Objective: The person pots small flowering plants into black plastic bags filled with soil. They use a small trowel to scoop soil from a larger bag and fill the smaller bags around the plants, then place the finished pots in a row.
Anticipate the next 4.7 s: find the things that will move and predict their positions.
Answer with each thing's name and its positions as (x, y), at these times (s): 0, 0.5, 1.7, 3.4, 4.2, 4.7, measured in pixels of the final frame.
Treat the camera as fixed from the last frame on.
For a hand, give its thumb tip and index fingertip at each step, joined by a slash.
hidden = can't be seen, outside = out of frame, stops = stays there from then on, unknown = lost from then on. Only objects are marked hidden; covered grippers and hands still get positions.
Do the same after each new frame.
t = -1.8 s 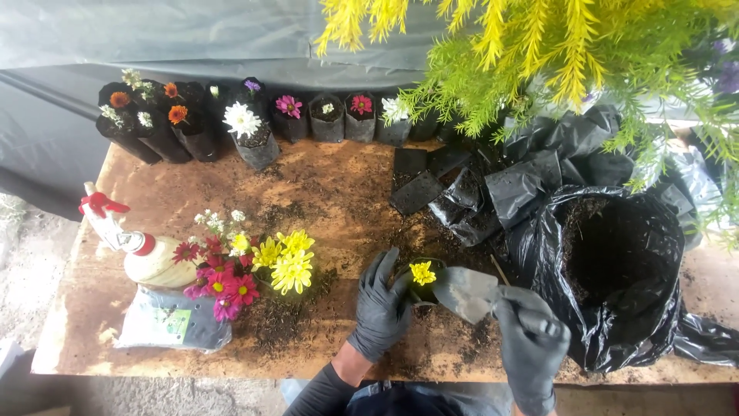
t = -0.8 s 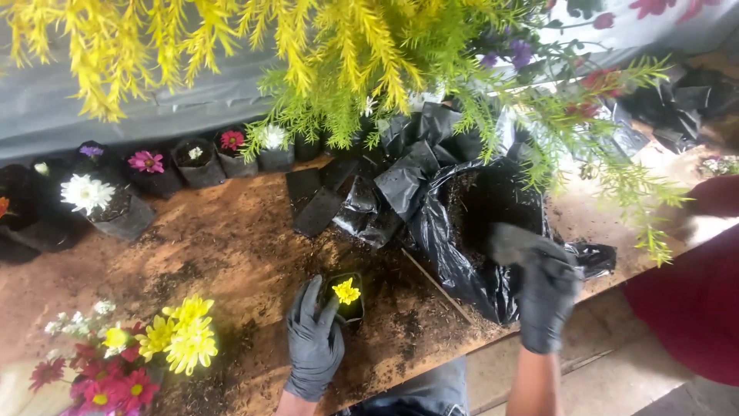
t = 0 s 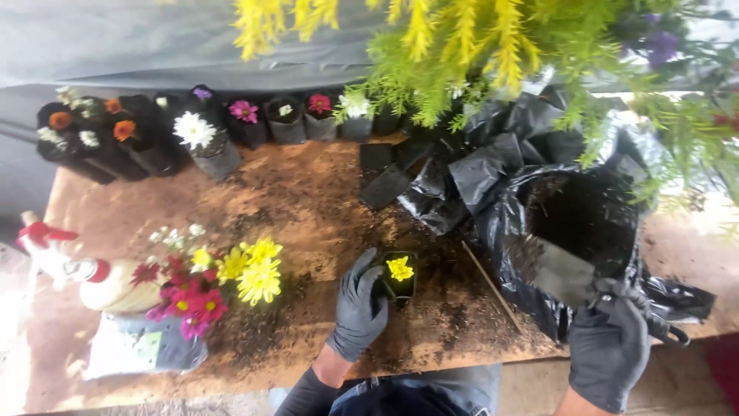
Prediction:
small metal garden trowel: (583, 284) (480, 304) (457, 287) (587, 268) (584, 275) (477, 275)
left hand: (374, 296)/(380, 267) (374, 290)/(387, 275) (376, 290)/(388, 273) (367, 287)/(382, 262) (360, 278)/(370, 272) (366, 283)/(377, 264)
right hand: (614, 299)/(619, 293) (510, 305)/(510, 296) (467, 294)/(471, 287) (596, 289)/(606, 279) (627, 293)/(629, 278) (504, 273)/(507, 257)

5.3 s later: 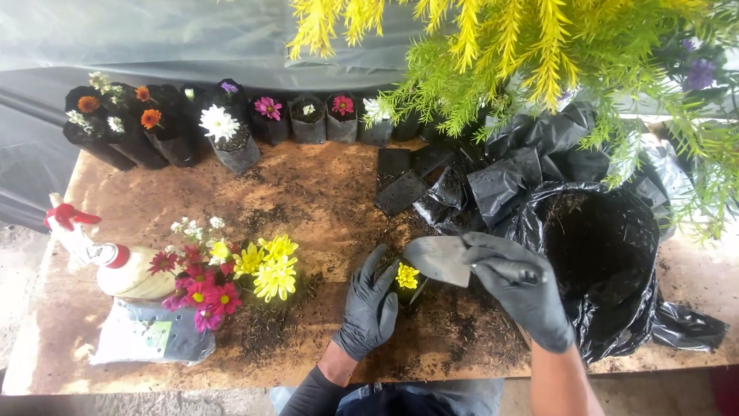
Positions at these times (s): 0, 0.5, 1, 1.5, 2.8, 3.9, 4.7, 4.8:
small metal garden trowel: (456, 261) (474, 296) (474, 303) (469, 297) (624, 294) (477, 308) (471, 294) (472, 303)
left hand: (393, 293)/(397, 261) (393, 294)/(397, 278) (397, 303)/(410, 291) (388, 295)/(393, 269) (391, 293)/(398, 276) (398, 313)/(403, 297) (397, 301)/(397, 266) (395, 300)/(396, 271)
right hand: (473, 270)/(467, 262) (491, 296)/(491, 284) (490, 302)/(490, 284) (481, 301)/(487, 286) (656, 310)/(676, 307) (495, 309)/(495, 299) (485, 299)/(488, 290) (491, 301)/(495, 291)

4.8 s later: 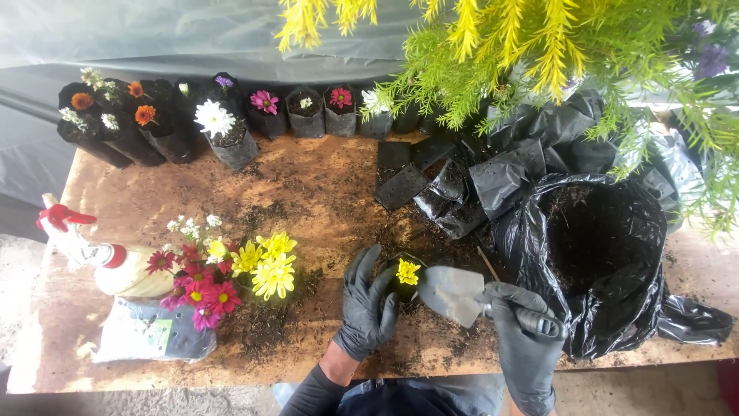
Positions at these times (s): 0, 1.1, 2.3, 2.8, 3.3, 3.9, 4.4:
small metal garden trowel: (471, 298) (607, 277) (467, 305) (474, 294) (599, 266) (591, 282) (466, 266)
left hand: (393, 296)/(393, 266) (396, 306)/(403, 283) (401, 308)/(407, 291) (397, 298)/(392, 269) stops
right hand: (490, 296)/(494, 286) (631, 281)/(639, 281) (485, 306)/(490, 297) (495, 295)/(496, 289) (614, 268)/(622, 261) (637, 296)/(651, 293) (485, 273)/(490, 261)

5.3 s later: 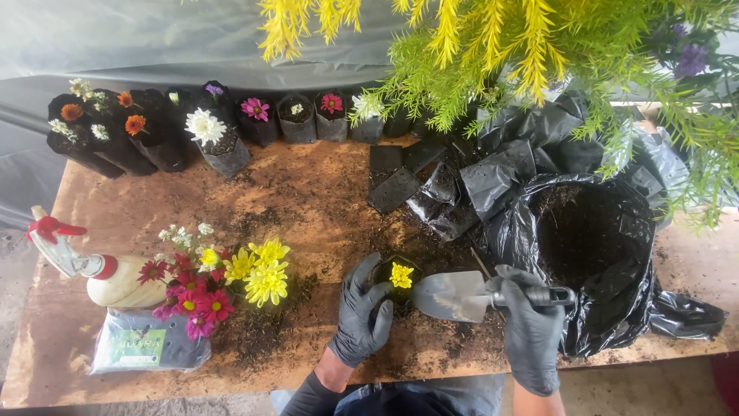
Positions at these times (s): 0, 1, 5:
small metal garden trowel: (476, 297) (458, 286) (427, 290)
small black planting bag with yellow flower: (400, 283) (399, 282) (381, 292)
left hand: (387, 301)/(392, 289) (396, 305)/(398, 288) (340, 293)/(363, 251)
right hand: (508, 283)/(508, 273) (465, 317)/(469, 292) unknown

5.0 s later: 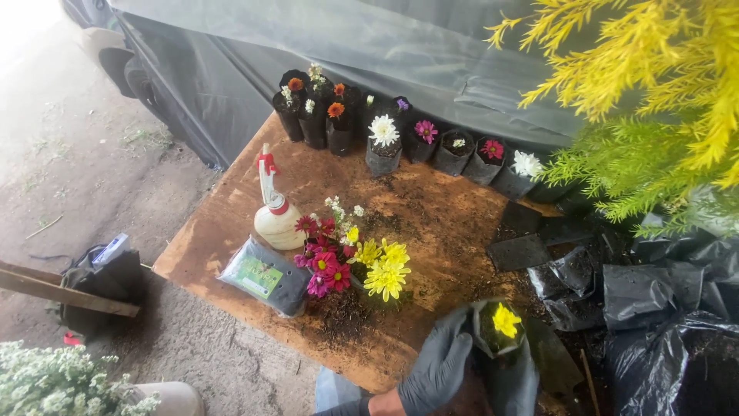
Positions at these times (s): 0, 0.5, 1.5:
small black planting bag with yellow flower: (505, 347) (441, 201) (417, 170)
left hand: (469, 327)/(494, 299) (425, 209)/(411, 194) (402, 183)/(389, 173)

